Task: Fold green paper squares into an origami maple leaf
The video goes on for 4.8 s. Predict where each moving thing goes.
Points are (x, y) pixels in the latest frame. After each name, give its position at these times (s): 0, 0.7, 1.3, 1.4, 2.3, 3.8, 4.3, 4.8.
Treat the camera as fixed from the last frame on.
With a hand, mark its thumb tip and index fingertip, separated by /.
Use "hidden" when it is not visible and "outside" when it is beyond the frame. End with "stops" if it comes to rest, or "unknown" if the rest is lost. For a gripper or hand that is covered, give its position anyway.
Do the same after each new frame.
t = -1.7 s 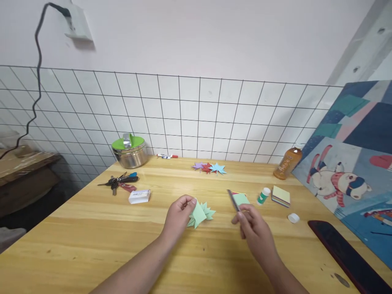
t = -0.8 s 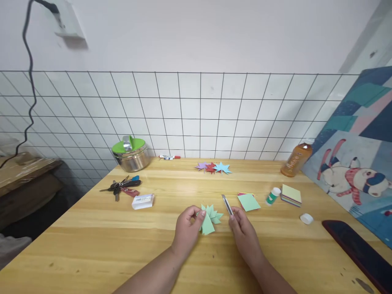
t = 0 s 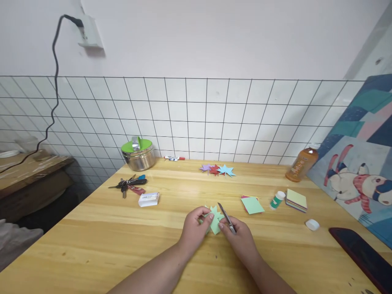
silver craft knife: (228, 220) (231, 223) (232, 225) (230, 224) (219, 227) stops
light green paper piece: (214, 224) (216, 227) (216, 227) (214, 225) (197, 207) (200, 210) (199, 210) (202, 211)
left hand: (213, 214)/(214, 218) (216, 219)/(215, 221) (220, 226)/(222, 226) (216, 221)/(219, 222) (201, 207)/(203, 208) (207, 213)/(209, 213) (207, 213)/(209, 213) (210, 215)/(210, 216)
right hand: (220, 223)/(220, 227) (222, 226)/(224, 234) (221, 227)/(222, 232) (224, 228)/(221, 229) (223, 232)/(214, 220) stops

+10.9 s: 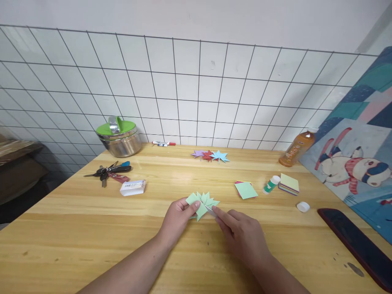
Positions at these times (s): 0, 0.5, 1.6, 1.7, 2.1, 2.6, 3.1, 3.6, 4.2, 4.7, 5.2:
light green paper piece: (197, 205) (197, 205) (199, 208) (199, 208) (200, 208) (200, 209) (201, 209) (203, 213) (206, 214) stops
left hand: (202, 202)/(205, 203) (201, 201)/(205, 204) (204, 206)/(206, 206) (204, 206)/(206, 206) (205, 207)/(207, 207) (205, 207)/(207, 209) (203, 204)/(207, 203) (204, 205)/(207, 206) (207, 209)/(208, 210) stops

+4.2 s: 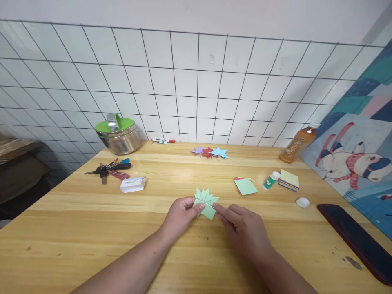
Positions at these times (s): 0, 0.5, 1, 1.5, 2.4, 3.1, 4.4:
right hand: (222, 215)/(213, 205) (223, 214)/(216, 205) (223, 216)/(214, 206) (228, 211)/(221, 201) (231, 215)/(221, 205) (223, 217)/(214, 207) (222, 216)/(213, 205)

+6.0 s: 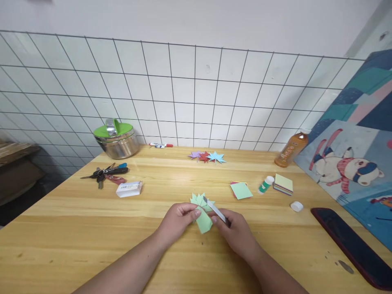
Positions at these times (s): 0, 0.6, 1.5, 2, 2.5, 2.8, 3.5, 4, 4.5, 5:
silver craft knife: (218, 212) (235, 202) (239, 213) stops
light green paper piece: (203, 220) (199, 220) (201, 224) (202, 226) (205, 227) (195, 216) (204, 229) (201, 220) (204, 226) (204, 239)
light green paper strip: hidden (206, 216) (208, 212) (209, 213) (205, 221) (234, 193) (247, 206) stops
left hand: (202, 211)/(206, 211) (202, 210)/(202, 207) (203, 212)/(203, 209) (203, 213)/(202, 210) (202, 211)/(202, 210) (199, 205)/(200, 210) (210, 226)/(211, 219) (209, 221)/(204, 218) (209, 222)/(208, 221) (210, 228)/(210, 228)
right hand: (214, 216)/(210, 218) (240, 206)/(239, 211) (218, 216)/(214, 223) (216, 216)/(212, 225) (213, 219)/(211, 228) (241, 197)/(238, 199) (217, 225)/(205, 218) (211, 220)/(206, 224) (211, 223)/(211, 228) (213, 229)/(214, 231)

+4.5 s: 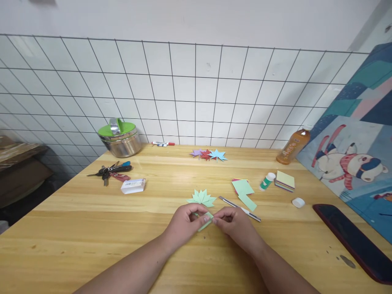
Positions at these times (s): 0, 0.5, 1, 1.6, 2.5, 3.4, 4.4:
light green paper piece: (206, 221) (206, 234) (208, 237) (216, 242) (215, 236) (207, 216) (207, 239)
left hand: (211, 217)/(209, 216) (211, 222)/(211, 223) (208, 222)/(209, 227) (209, 228)/(210, 234) (208, 224)/(209, 232) (208, 218)/(203, 227) (209, 224)/(210, 230)
right hand: (213, 218)/(213, 223) (214, 224)/(216, 226) (212, 224)/(210, 226) (213, 229)/(216, 229) (216, 226)/(212, 228) (217, 215)/(216, 217) (213, 227)/(213, 233)

